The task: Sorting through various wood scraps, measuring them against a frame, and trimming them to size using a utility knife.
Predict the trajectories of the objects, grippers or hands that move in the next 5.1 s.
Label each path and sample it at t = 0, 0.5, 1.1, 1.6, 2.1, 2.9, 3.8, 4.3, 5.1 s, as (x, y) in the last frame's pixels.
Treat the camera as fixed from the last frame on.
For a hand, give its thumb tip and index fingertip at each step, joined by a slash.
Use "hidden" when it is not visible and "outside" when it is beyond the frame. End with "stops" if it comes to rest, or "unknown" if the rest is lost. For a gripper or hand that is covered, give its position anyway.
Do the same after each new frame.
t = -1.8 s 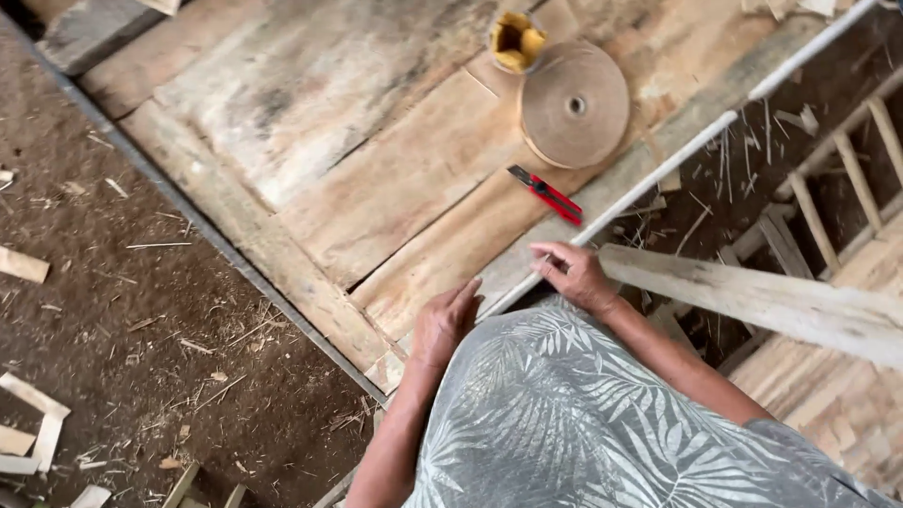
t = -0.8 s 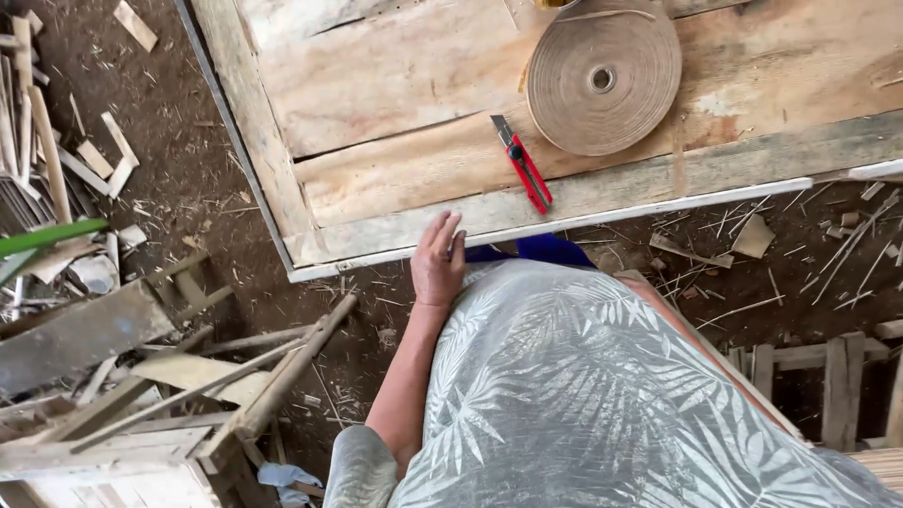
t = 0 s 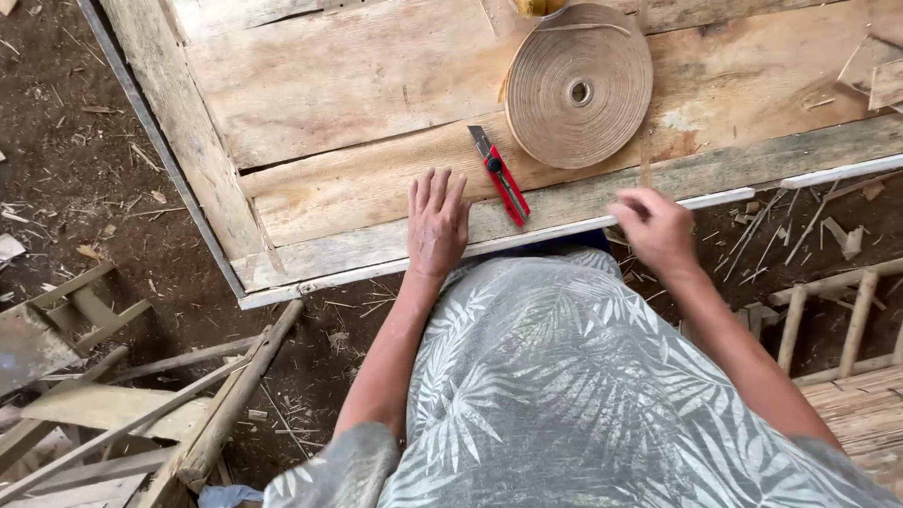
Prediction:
red utility knife: (501, 178) (501, 182) (683, 128) (699, 101) (801, 80) (707, 116) (612, 76) (597, 68) (597, 89)
large roll of brown paper tape: (578, 90) (578, 90) (579, 89) (594, 97) (687, 92) (692, 82) stops
left hand: (469, 201)/(465, 176) (496, 132)/(486, 104) (535, 99)/(509, 103) (555, 102)/(533, 101) (622, 123)/(600, 121) (624, 106)/(612, 91) (584, 39)/(584, 41) (579, 46)/(596, 23) (573, 71)/(597, 32)
right hand: (606, 208)/(612, 197) (500, 191)/(498, 157) (662, 138)/(663, 135) (679, 98)/(687, 89) (789, 74)/(794, 62) (691, 128)/(697, 111) (619, 102)/(634, 50) (605, 108)/(621, 45) (611, 127)/(624, 68)

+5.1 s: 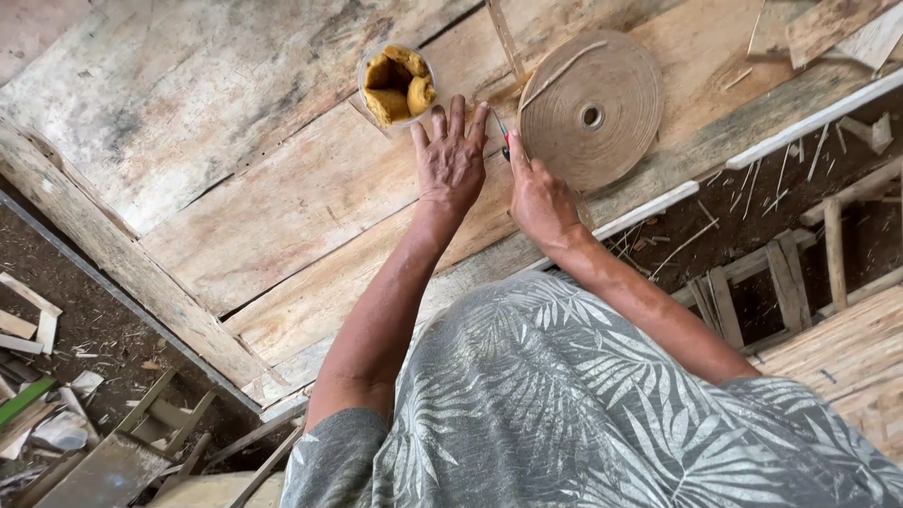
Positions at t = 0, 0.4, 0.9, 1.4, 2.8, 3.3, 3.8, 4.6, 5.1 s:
red utility knife: (506, 143) (520, 147) (514, 133) (518, 131) (488, 195) stops
short strip of brown paper tape: hidden hidden (486, 112) (468, 115) (400, 204) hidden hidden hidden hidden
left hand: (473, 143)/(482, 102) (467, 122)/(474, 104) (479, 119)/(473, 123) (454, 134)/(456, 133) (346, 207)/(376, 184) (382, 118)/(338, 75) (371, 118)/(352, 70) (387, 95)/(371, 78) (393, 97)/(375, 85)
right hand: (526, 182)/(515, 131) (528, 185)/(524, 138) (527, 170)/(519, 122) (526, 173)/(523, 119) (420, 200)/(420, 198) (390, 96)/(392, 90) (387, 92)/(385, 83) (405, 84)/(410, 68) (392, 72)/(411, 70)

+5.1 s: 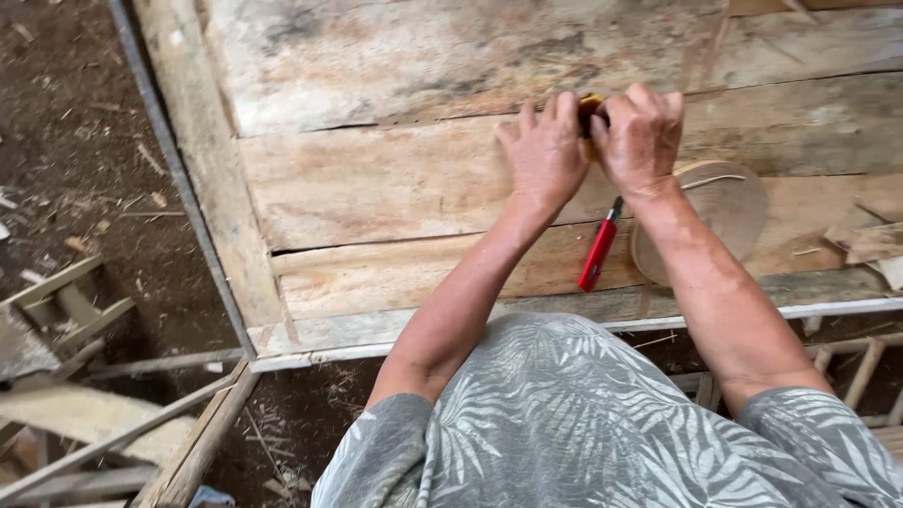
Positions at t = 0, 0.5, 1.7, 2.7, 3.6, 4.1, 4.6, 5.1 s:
short strip of brown paper tape: hidden (595, 116) (597, 156) (432, 239) (427, 240) (431, 241) (428, 244) (446, 239)
left hand: (582, 133)/(572, 115) (571, 143)/(570, 111) (431, 220)/(422, 184) (416, 231)/(409, 200) (420, 234)/(404, 199) (413, 232)/(402, 197) (407, 230)/(397, 195) (436, 235)/(392, 188)
right hand: (593, 111)/(608, 118) (612, 105)/(621, 108) (618, 165)/(639, 166) (449, 236)/(454, 238) (435, 258)/(428, 240) (449, 292)/(445, 250) (463, 261)/(441, 244) (522, 318)/(526, 278)

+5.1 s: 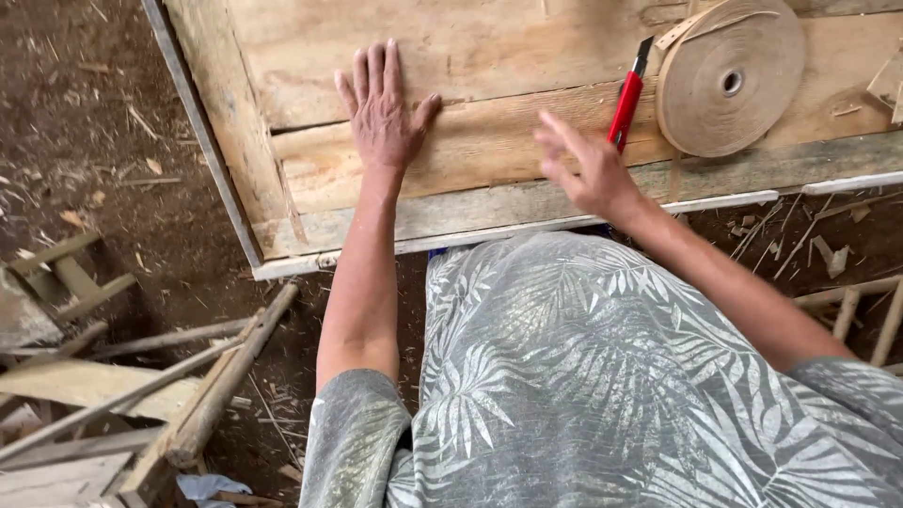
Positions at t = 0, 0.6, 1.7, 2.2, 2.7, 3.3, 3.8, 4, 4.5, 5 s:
red utility knife: (628, 102) (628, 102) (628, 102) (628, 102) (628, 102) (628, 102) (624, 92) (587, 94) (821, 143) outside
bunch of small wood veneer scraps: (889, 85) (889, 85) (889, 85) (889, 85) (889, 85) (889, 85) (889, 85) (889, 85) (889, 85) outside
left hand: (440, 94)/(390, 41) (486, 150)/(468, 101) unknown
right hand: (542, 159)/(544, 107) (633, 237)/(644, 214) (653, 262)/(658, 271) (713, 245)/(705, 247) (676, 234)/(666, 226) (771, 239)/(766, 240) (623, 137)/(634, 91) (601, 129)/(600, 77) (844, 161)/(847, 146) outside

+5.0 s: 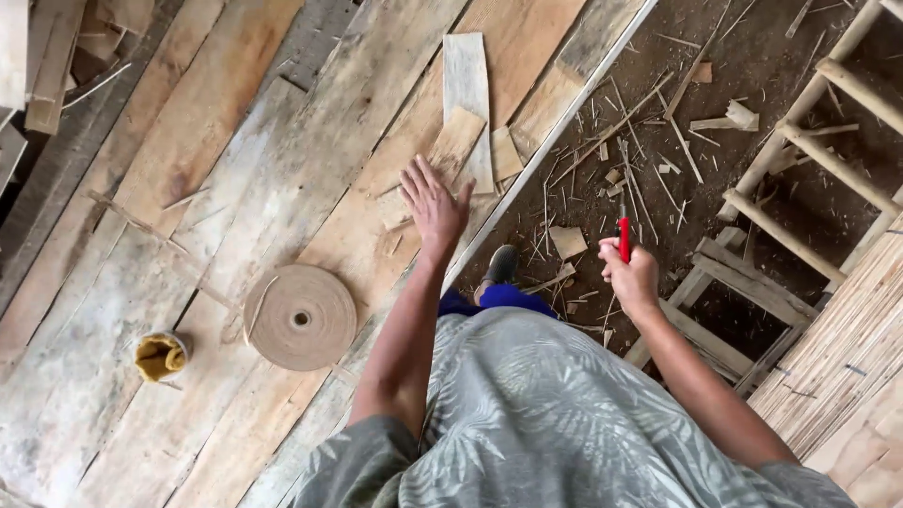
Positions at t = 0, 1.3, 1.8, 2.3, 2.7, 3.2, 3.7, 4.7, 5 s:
red utility knife: (624, 237) (594, 31) (576, 19) (590, 25) outside outside outside outside outside
bunch of small wood veneer scraps: (457, 144) (451, 120) (263, 183) (285, 168) stops
left hand: (474, 188)/(421, 163) (483, 164)/(461, 172) (269, 168)/(258, 201) (520, 161)/(494, 120) (511, 71)/(468, 47) (506, 5)/(452, 20) (512, 7)/(459, 6) (509, 4)/(455, 11) (505, 15)/(452, 22)
right hand: (605, 251)/(605, 248) (585, 62)/(582, 57) (572, 48)/(568, 47) (584, 46)/(580, 43) outside outside outside outside outside

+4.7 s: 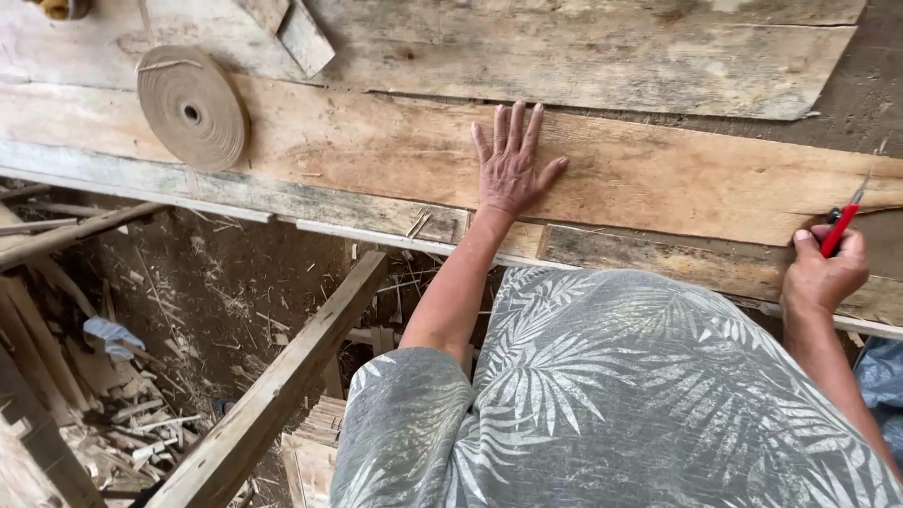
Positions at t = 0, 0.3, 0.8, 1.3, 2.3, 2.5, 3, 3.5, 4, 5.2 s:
red utility knife: (840, 226) (841, 236) (839, 230) (846, 267) (851, 214) (850, 219) (852, 218) (850, 222) (850, 225) (813, 48)
left hand: (567, 161)/(536, 106) (562, 158)/(530, 105) (561, 158)/(530, 109) (575, 164)/(554, 116) (558, 153)/(528, 103) (558, 154)/(527, 102) (548, 152)/(519, 106) (524, 146)/(491, 103) (531, 150)/(500, 105) (520, 146)/(487, 104)
right hand: (801, 229)/(816, 229) (801, 237)/(818, 236) (801, 235)/(816, 237) (813, 254)/(847, 249) (808, 219)/(823, 219) (807, 221)/(822, 220) (810, 221)/(825, 221) (810, 228)/(829, 227) (805, 234)/(819, 231) (806, 63)/(818, 11)

